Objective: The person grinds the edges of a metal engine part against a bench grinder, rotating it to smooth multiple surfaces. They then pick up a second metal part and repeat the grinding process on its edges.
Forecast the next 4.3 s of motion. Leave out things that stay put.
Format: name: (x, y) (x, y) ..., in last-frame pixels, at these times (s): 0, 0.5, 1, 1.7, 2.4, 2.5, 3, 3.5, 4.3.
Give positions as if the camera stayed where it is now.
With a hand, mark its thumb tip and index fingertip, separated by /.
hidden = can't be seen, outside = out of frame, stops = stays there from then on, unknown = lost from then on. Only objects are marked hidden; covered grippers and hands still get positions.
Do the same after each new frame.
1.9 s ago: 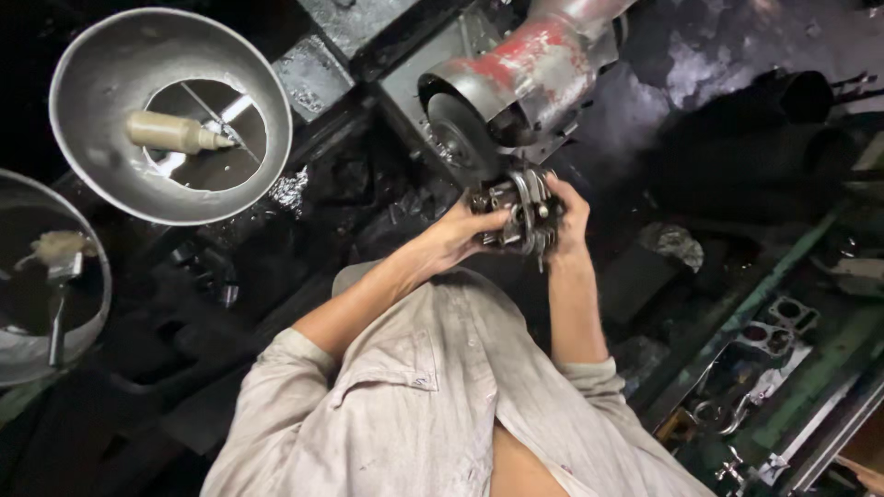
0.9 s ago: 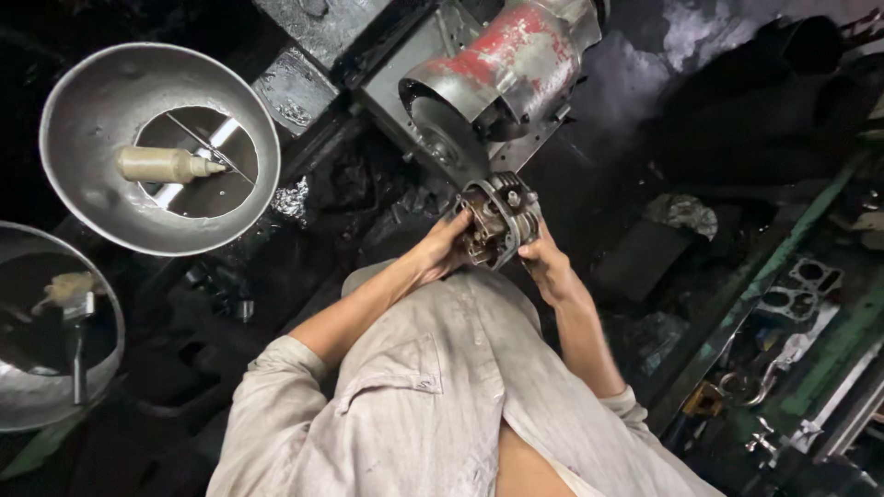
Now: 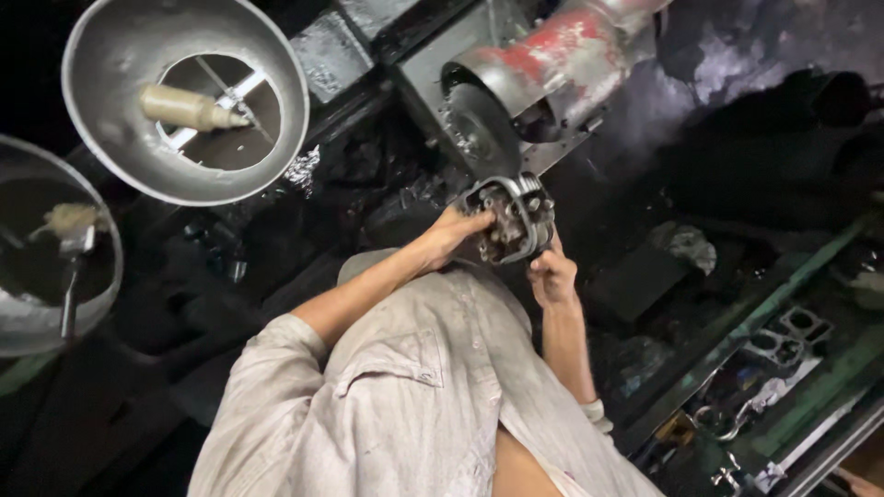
finned metal engine cylinder head: (508, 218) (519, 230) (512, 207) (500, 208) (489, 198) (486, 200) (495, 220) (453, 225) (461, 223)
left hand: (491, 214)/(498, 201) (489, 219)/(497, 209) (487, 201)/(502, 188) (487, 200)/(488, 189) (466, 182)/(471, 180) (462, 182)/(467, 179) (463, 179)/(491, 201) (444, 175)/(473, 192) (426, 213)/(430, 168)
right hand: (536, 259)/(532, 215) (518, 256)/(551, 234) (515, 211)/(542, 182) (515, 210)/(525, 186) (512, 188)/(510, 175) (509, 190)/(508, 179) (491, 236)/(519, 189) (532, 243)/(542, 212) (496, 221)/(463, 212)

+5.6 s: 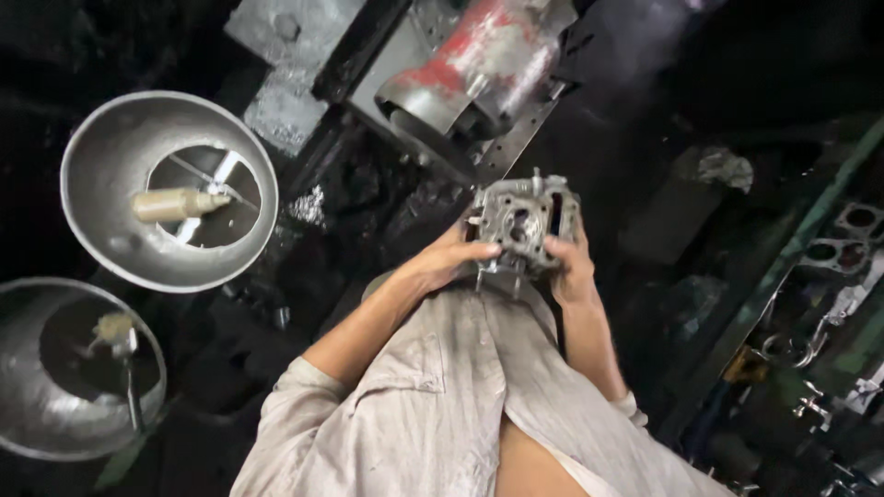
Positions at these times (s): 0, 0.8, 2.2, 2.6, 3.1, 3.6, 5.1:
finned metal engine cylinder head: (525, 226) (497, 195) (514, 191) (499, 206) (491, 211) (492, 215) (508, 247)
left hand: (492, 246)/(498, 202) (484, 199)/(505, 195) (505, 200)/(526, 194) (489, 211)/(504, 207) (481, 216)/(504, 213) (486, 216)/(510, 216) (479, 256)/(487, 212)
right hand: (549, 239)/(543, 195) (481, 208)/(523, 141) (495, 216)/(539, 147) (485, 223)/(515, 159) (473, 229)/(506, 167) (474, 231)/(506, 170) (539, 242)/(524, 218)

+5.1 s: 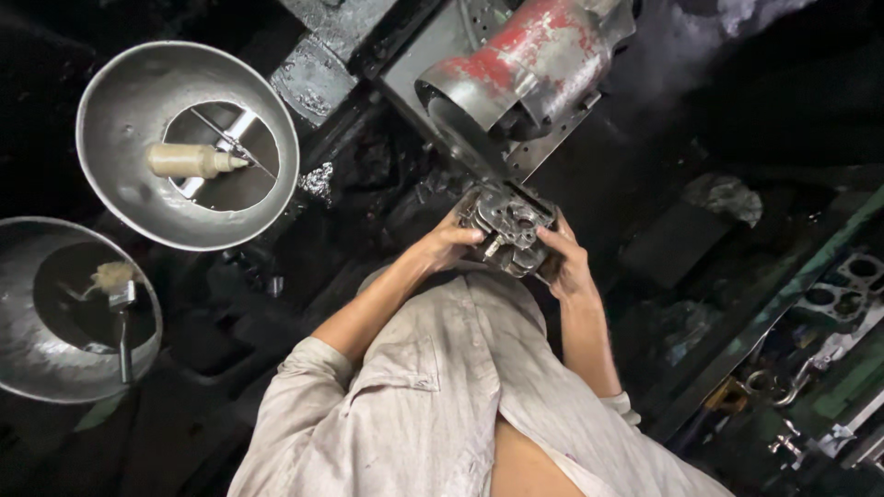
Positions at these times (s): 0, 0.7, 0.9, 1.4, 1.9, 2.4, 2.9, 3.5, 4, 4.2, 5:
finned metal engine cylinder head: (508, 229) (502, 217) (495, 212) (532, 240) (522, 223) (509, 209) (521, 211) (480, 213) (446, 205) (449, 208) (472, 201)
left hand: (479, 235)/(492, 193) (497, 219)/(472, 184) (496, 213)/(468, 185) (516, 278)/(502, 191) (510, 254)/(482, 193) (495, 231)/(476, 188) (494, 238)/(481, 185) (469, 242)/(441, 190) (441, 247)/(408, 191) (446, 243)/(414, 191) (468, 230)/(438, 182)
right hand: (541, 227)/(529, 201) (542, 203)/(517, 195) (537, 204)/(512, 197) (589, 247)/(554, 198) (557, 246)/(535, 224) (537, 235)/(529, 207) (533, 248)/(545, 209) (504, 243)/(505, 204) (476, 235)/(470, 195) (477, 233)/(485, 189) (500, 221)/(497, 187)

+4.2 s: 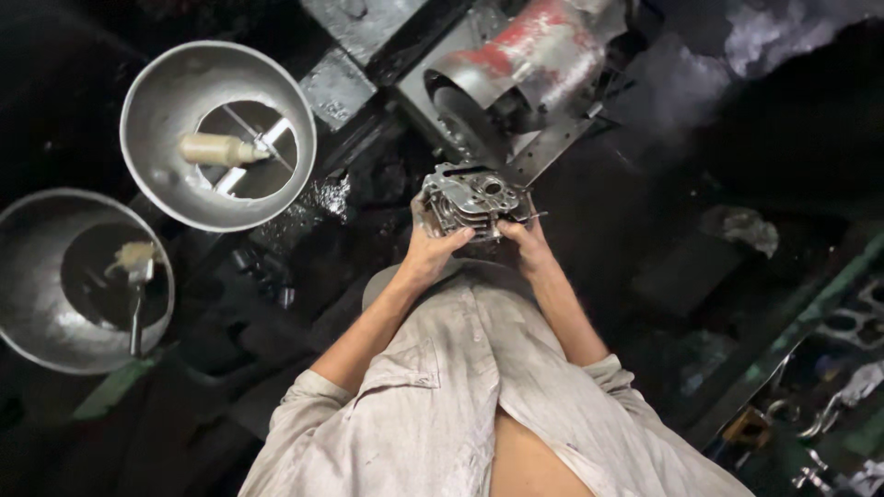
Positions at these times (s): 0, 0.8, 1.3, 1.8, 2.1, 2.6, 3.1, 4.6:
finned metal engine cylinder head: (477, 203) (500, 195) (491, 189) (519, 202) (508, 193) (482, 192) (524, 207) (515, 225)
left hand: (474, 233)/(444, 184) (496, 221)/(468, 176) (487, 210)/(462, 169) (511, 219)/(490, 178) (503, 214)/(477, 172) (482, 218)/(448, 173) (517, 226)/(492, 182) (473, 183)/(512, 192)
right hand: (504, 228)/(511, 188) (526, 216)/(523, 185) (516, 206)/(514, 185) (539, 218)/(540, 195) (533, 212)/(535, 186) (510, 212)/(508, 181) (544, 225)/(549, 198) (570, 193)/(533, 191)

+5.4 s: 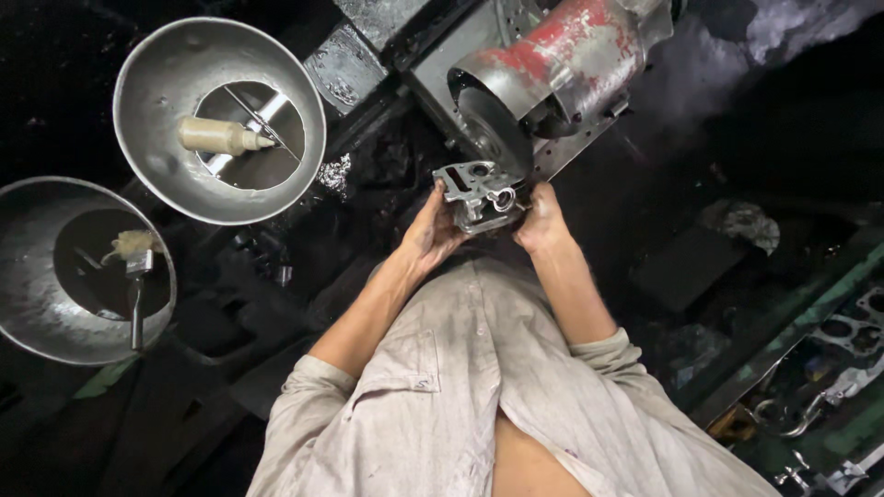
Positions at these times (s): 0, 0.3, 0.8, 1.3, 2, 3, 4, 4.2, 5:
finned metal engine cylinder head: (481, 196) (489, 213) (456, 235) (480, 207) (524, 210) (487, 199) (543, 240) (530, 234) (503, 194)
left hand: (437, 180)/(469, 179) (441, 193)/(478, 196) (439, 202)/(465, 204) (459, 226)/(437, 174) (508, 203)/(504, 177) (477, 215)/(460, 169) (512, 287)/(526, 205) (501, 279)/(508, 196) (480, 222)/(490, 195)
right hand: (520, 177)/(496, 166) (530, 195)/(507, 187) (514, 200)/(484, 202) (523, 199)/(505, 194) (577, 207)/(546, 202) (537, 180)/(510, 184) (593, 250)/(585, 190) (595, 223)/(568, 191) (516, 199)/(522, 167)

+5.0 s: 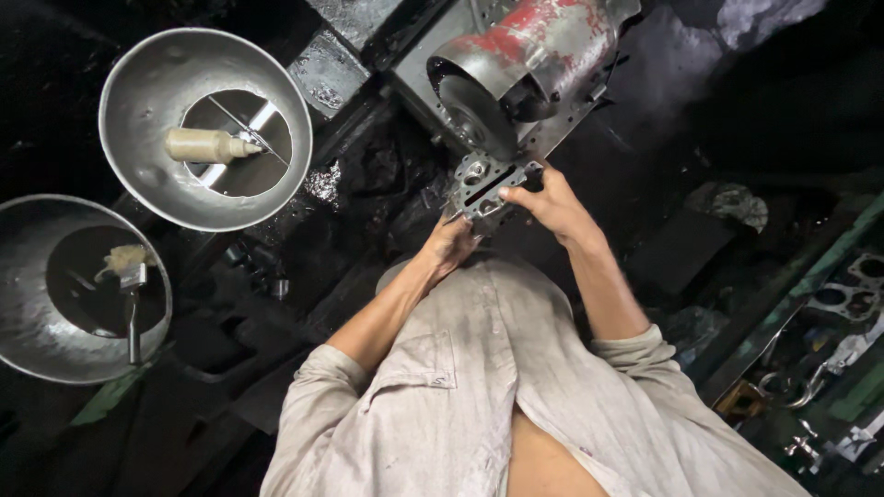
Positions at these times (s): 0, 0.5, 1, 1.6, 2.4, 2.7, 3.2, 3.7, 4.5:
finned metal engine cylinder head: (490, 191) (497, 204) (497, 202) (500, 176) (430, 210) (403, 221) (413, 248) (499, 267) (415, 249)
left hand: (469, 220)/(478, 193) (476, 242)/(484, 196) (465, 235)/(482, 206) (485, 192)/(517, 178) (406, 254)/(404, 169) (371, 278)/(359, 165) (361, 295)/(378, 185) (437, 312)/(461, 192) (394, 279)/(399, 233)
right hand: (503, 195)/(507, 162) (507, 222)/(519, 178) (497, 224)/(526, 182) (486, 185)/(531, 136) (446, 251)/(460, 187) (427, 271)/(440, 195) (429, 296)/(462, 231) (508, 322)/(532, 259) (447, 320)/(442, 250)

